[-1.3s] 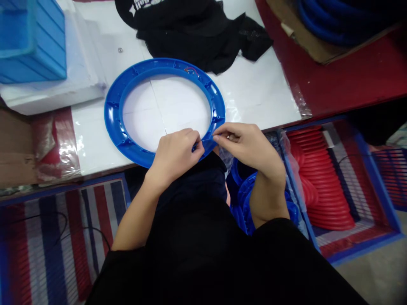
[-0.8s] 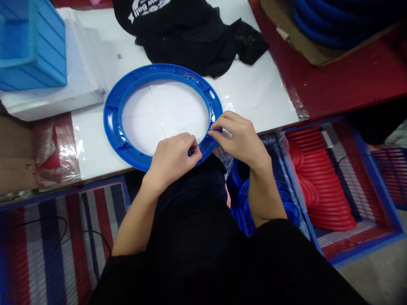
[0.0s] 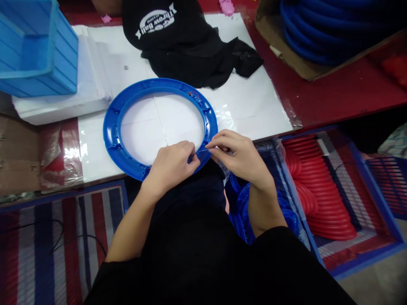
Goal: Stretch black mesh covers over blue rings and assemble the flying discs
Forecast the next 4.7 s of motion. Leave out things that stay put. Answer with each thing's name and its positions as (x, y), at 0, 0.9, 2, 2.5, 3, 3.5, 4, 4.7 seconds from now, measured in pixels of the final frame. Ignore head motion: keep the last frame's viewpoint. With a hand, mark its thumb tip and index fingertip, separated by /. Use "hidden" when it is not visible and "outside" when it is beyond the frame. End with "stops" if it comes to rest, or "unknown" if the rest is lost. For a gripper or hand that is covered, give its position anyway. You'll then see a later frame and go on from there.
left hand: (192, 155)/(191, 160) (190, 156)/(190, 161) (193, 156)/(192, 162) (190, 157)/(198, 147) (196, 157)/(195, 158) (198, 148)/(198, 151) (198, 149)/(197, 154) (195, 158)/(193, 162)
right hand: (211, 147)/(206, 150) (205, 141)/(209, 144) (205, 142)/(213, 146) (206, 144)/(214, 142) (207, 143)/(215, 141) (209, 139)/(213, 141) (209, 132)/(207, 137) (205, 153)/(203, 159)

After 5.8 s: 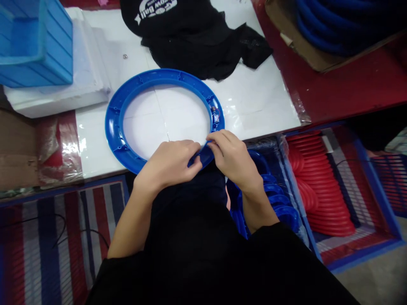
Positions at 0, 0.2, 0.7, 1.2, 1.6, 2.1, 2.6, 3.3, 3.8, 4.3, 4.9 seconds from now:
left hand: (198, 157)/(195, 160) (201, 150)/(200, 150) (200, 153)/(198, 159) (199, 155)/(194, 160) stops
right hand: (212, 142)/(203, 145) (211, 146)/(201, 147) (216, 142)/(210, 146) (213, 137)/(209, 143) (212, 139)/(211, 143) (212, 140)/(220, 145) (216, 138)/(223, 140) (213, 142)/(209, 146) (212, 140)/(214, 146) (211, 137)/(216, 144) (212, 140)/(210, 147)

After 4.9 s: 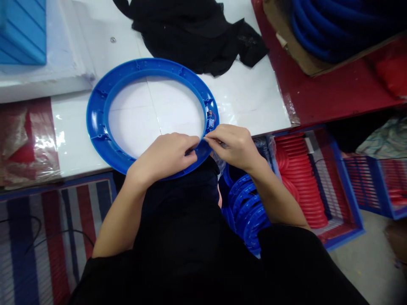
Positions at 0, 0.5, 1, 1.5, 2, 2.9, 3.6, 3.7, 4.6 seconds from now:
blue plastic ring: (153, 119) (155, 118) (157, 117) (162, 109) stops
left hand: (191, 153)/(186, 159) (190, 154)/(184, 156) (192, 153)/(185, 155) (183, 150)/(181, 155) (191, 144)/(190, 150) (192, 145)/(189, 152) (201, 143)/(194, 149) (200, 138)/(197, 142) (201, 135)/(201, 141)
right hand: (207, 138)/(205, 145) (206, 138)/(211, 140) (209, 138)/(212, 139) (203, 140)/(209, 145) (204, 143)/(207, 149) (213, 127)/(210, 133) (213, 134)/(207, 142) (213, 135)/(207, 140) (213, 130)/(204, 132)

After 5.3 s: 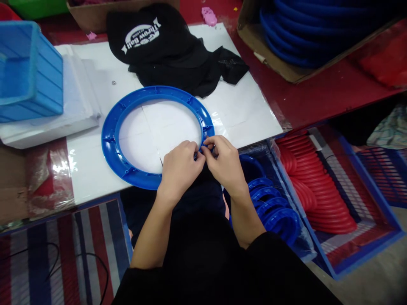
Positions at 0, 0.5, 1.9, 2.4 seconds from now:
blue plastic ring: (158, 138) (158, 142) (162, 162) (162, 162)
left hand: (196, 152)/(197, 157) (175, 176)/(171, 168) (239, 246)/(244, 231) (149, 184)/(154, 185)
right hand: (205, 147)/(202, 147) (196, 174)/(193, 184) (163, 52)/(160, 51) (153, 52)/(151, 57)

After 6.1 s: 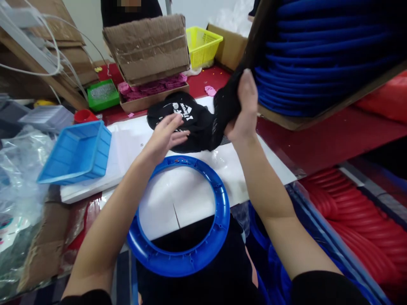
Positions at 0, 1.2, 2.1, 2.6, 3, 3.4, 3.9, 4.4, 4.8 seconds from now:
left hand: (180, 113)/(180, 115) (161, 170)/(156, 173) (163, 175)/(171, 175) (161, 178)/(164, 181) (168, 178)/(167, 180) (170, 209)/(169, 201) (171, 175)/(174, 173) (170, 178)/(171, 178) (169, 172)/(172, 172)

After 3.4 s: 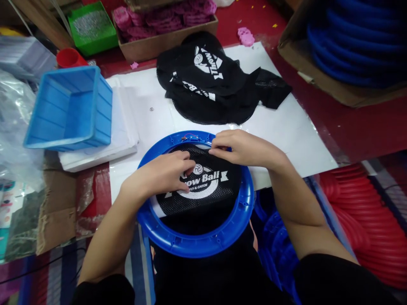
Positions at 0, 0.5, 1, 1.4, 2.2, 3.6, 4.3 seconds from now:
black mesh cover with Throw Ball logo: (200, 185) (192, 187) (191, 188) (191, 188) (191, 187) (191, 181) (192, 182)
left hand: (186, 187)/(185, 178) (190, 150)/(193, 148) (189, 154)/(188, 154) (187, 147)/(189, 146) (189, 151)/(192, 151) (190, 141)/(185, 147) (189, 142)/(183, 148)
right hand: (210, 152)/(220, 157) (215, 155)/(216, 158) (213, 155)/(216, 158) (211, 155)/(212, 159) (211, 159)/(211, 163) (199, 139)/(206, 145) (199, 139)/(207, 143)

